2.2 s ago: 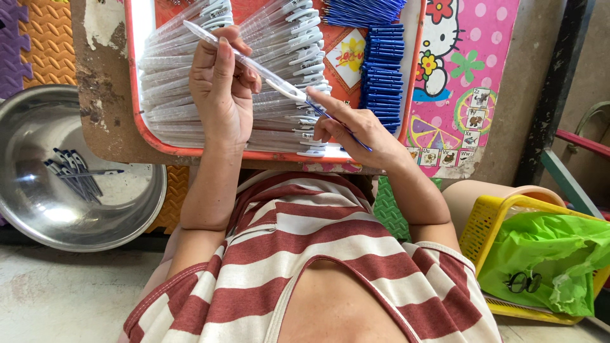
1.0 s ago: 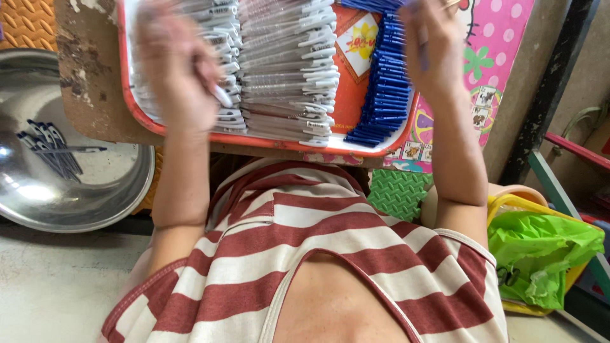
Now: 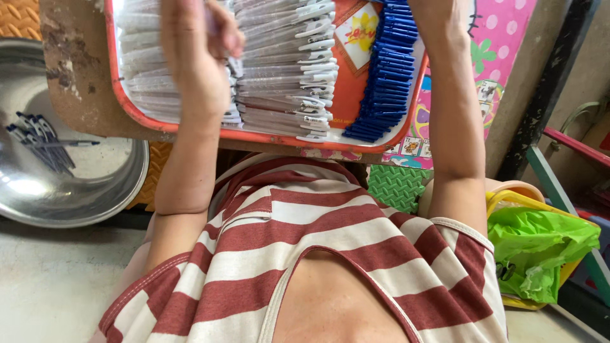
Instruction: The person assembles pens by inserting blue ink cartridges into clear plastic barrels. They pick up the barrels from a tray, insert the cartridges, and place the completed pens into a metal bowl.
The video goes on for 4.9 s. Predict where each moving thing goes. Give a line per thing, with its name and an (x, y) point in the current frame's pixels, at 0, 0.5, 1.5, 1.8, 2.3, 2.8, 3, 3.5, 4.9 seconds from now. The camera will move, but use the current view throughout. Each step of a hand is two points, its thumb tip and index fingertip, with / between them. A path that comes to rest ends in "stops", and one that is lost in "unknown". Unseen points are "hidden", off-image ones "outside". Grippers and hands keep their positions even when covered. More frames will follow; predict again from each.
clear pen barrel with white clip: (217, 34) (96, 55) (156, 41) (254, 61) hidden hidden hidden hidden hidden
thin blue ink cartridge: (372, 65) (317, 63) outside (335, 40) (344, 43) (399, 123) (397, 124) (415, 126) (404, 138)
clear pen barrel with white clip: (65, 143) (65, 143) (65, 143) (65, 143) (65, 143) (65, 143) (65, 143) (64, 137) (309, 123)
left hand: outside/(216, 9) (53, 42)/(88, 29) (145, 44)/(133, 31) (229, 62)/(212, 32) outside (0, 134)/outside (94, 142)/(71, 135) (76, 125)/(78, 122) (300, 131)/(325, 85)

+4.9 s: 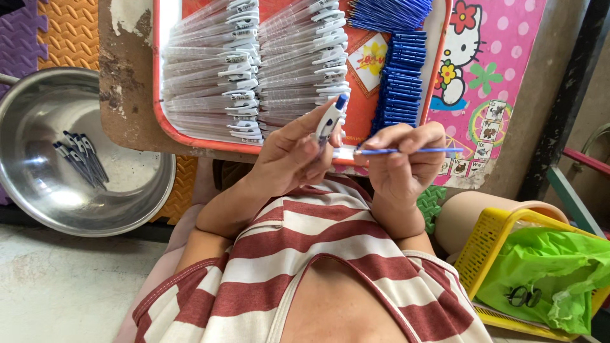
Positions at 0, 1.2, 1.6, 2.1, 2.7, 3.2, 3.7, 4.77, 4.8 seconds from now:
thin blue ink cartridge: (410, 151) (411, 150) (409, 141) (399, 164) (400, 116) (449, 105) (441, 119) (369, 148) (368, 148)
clear pen barrel with white clip: (321, 136) (348, 153) (348, 148) (342, 139) (348, 154) (341, 166) (301, 149) (315, 110) (312, 109)
blue pen plunger: (340, 103) (371, 109) (377, 104) (366, 96) (396, 104) (422, 110) (409, 94) hidden hidden
left hand: (313, 143)/(336, 103) (346, 171)/(359, 118) (349, 167)/(361, 116) (342, 157)/(351, 110) (342, 161)/(364, 133) (334, 169)/(358, 146) (296, 153)/(310, 125) (309, 114)/(307, 101) (306, 112)/(304, 100)
right hand: (389, 153)/(409, 148) (370, 152)/(390, 150) (373, 145)/(392, 142) (363, 142)/(377, 148) (390, 114)/(373, 119) (460, 87)/(426, 94) (425, 97)/(424, 92) (343, 134)/(336, 123) (343, 134)/(336, 123)

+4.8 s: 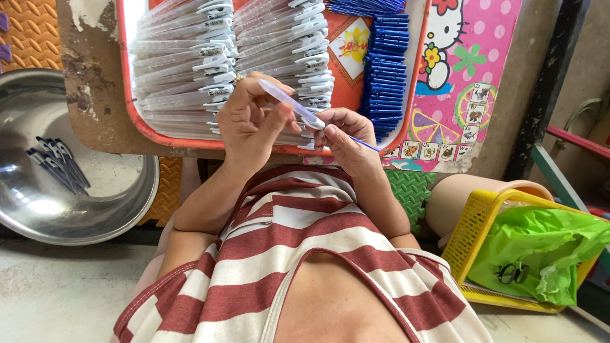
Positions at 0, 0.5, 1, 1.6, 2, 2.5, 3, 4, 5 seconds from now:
thin blue ink cartridge: (355, 139) (362, 135) (367, 134) (403, 133) (409, 71) (390, 64) (366, 55) (369, 96) (371, 123)
clear pen barrel with white clip: (292, 104) (248, 80) (285, 114) (244, 89) (215, 71) (173, 46) (275, 57) hidden hidden
thin blue ink cartridge: hidden (314, 113) (324, 120) (365, 97) hidden hidden hidden hidden hidden
bunch of blue and white pens: (59, 164) (59, 164) (59, 164) (59, 164) (59, 164) (59, 164) (59, 164) (58, 162) (89, 151)
left hand: (286, 107)/(284, 94) (234, 81)/(237, 73) (301, 128)/(295, 110) outside unknown
right hand: (328, 127)/(321, 115) (336, 123)/(331, 114) (339, 125)/(340, 118) (380, 107)/(381, 105) (393, 46)/(391, 53) outside (325, 61)/(321, 40) (356, 86)/(338, 73) (353, 99)/(335, 93)

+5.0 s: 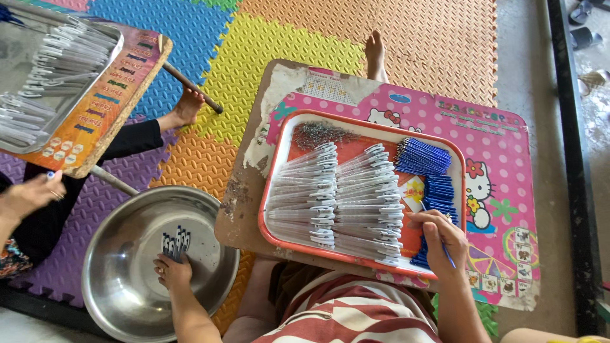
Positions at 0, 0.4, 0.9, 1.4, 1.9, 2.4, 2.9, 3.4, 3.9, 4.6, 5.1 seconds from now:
thin blue ink cartridge: (441, 240) (446, 235) (491, 251) (500, 247) (512, 252) (493, 256) (486, 250) (487, 250) (512, 244) (506, 205) (529, 211)
bunch of blue and white pens: (175, 250) (201, 250) (204, 251) (210, 256) (218, 262) stops
clear pen barrel with white clip: hidden hidden hidden (210, 183) (409, 228) (424, 245) (443, 254) (439, 254) (422, 233) (424, 258) (402, 246)
blue pen plunger: hidden hidden hidden (171, 164) (405, 184) (428, 204) (454, 219) (454, 221) (428, 193) (466, 196) (491, 174)
left hand: (181, 248)/(155, 252) (209, 256)/(193, 251) (203, 257)/(200, 256) (229, 194)/(208, 175) (409, 245)/(408, 205) (419, 260)/(427, 223) (439, 273)/(444, 231) (438, 273)/(442, 234) (418, 247)/(423, 214) (418, 267)/(437, 243) (397, 252)/(409, 220)
right hand: (427, 222)/(410, 218) (441, 222)/(418, 218) (494, 228)/(452, 216) (471, 245)/(478, 243) (470, 256)/(486, 251) (446, 245)/(460, 247) (450, 254)/(466, 252) (450, 249)/(465, 248) (486, 232)/(473, 227) (487, 174)/(466, 181) (505, 184)/(499, 176)

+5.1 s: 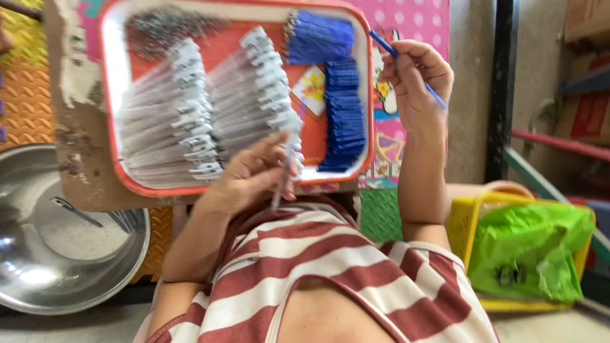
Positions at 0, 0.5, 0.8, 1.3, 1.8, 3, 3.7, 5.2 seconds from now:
thin blue ink cartridge: (427, 88) (386, 103) (390, 108) (339, 147) (336, 138) (377, 70) (345, 76) (332, 156)
clear pen barrel with white clip: (286, 166) (270, 156) (279, 160) (268, 107) (230, 53) hidden (237, 60) hidden
blue pen plunger: (385, 45) (349, 81) hidden hidden hidden hidden hidden hidden
thin blue ink cartridge: hidden (276, 102) (279, 103) (285, 105) (292, 106) (361, 54) hidden hidden
left hand: (282, 174)/(290, 132) (267, 166)/(273, 125) (276, 168)/(285, 124) (268, 125)/(283, 100) (234, 56)/(247, 51) (144, 18)/(146, 13) (235, 59)/(230, 53) (131, 210)/(118, 206)
right hand: (401, 56)/(395, 47) (364, 85)/(359, 82) (366, 85)/(362, 69) (304, 123)/(297, 115) (304, 126)/(299, 115) (357, 52)/(350, 50) (316, 53)/(300, 43) (307, 140)/(302, 134)

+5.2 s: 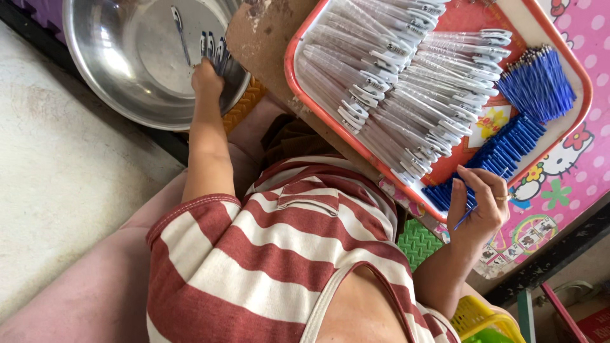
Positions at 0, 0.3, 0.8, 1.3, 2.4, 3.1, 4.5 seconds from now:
thin blue ink cartridge: (471, 210) (497, 235) (549, 243) (547, 243) (567, 249) (577, 257) outside
clear pen barrel with white clip: hidden hidden outside (494, 160) (500, 211) (505, 210) (473, 189)
blue pen plunger: hidden hidden outside (548, 121) (556, 185) (563, 176) outside
left hand: (218, 78)/(211, 65) (222, 72)/(213, 61) (312, 1)/outside (473, 166)/(517, 140) (486, 225)/(521, 188) (492, 228)/(523, 187) (458, 193)/(489, 186)
right hand: (460, 176)/(461, 169) (503, 196)/(488, 182) (513, 226)/(530, 228) (502, 224)/(520, 229) (511, 214)/(526, 224) (529, 210)/(542, 227) outside

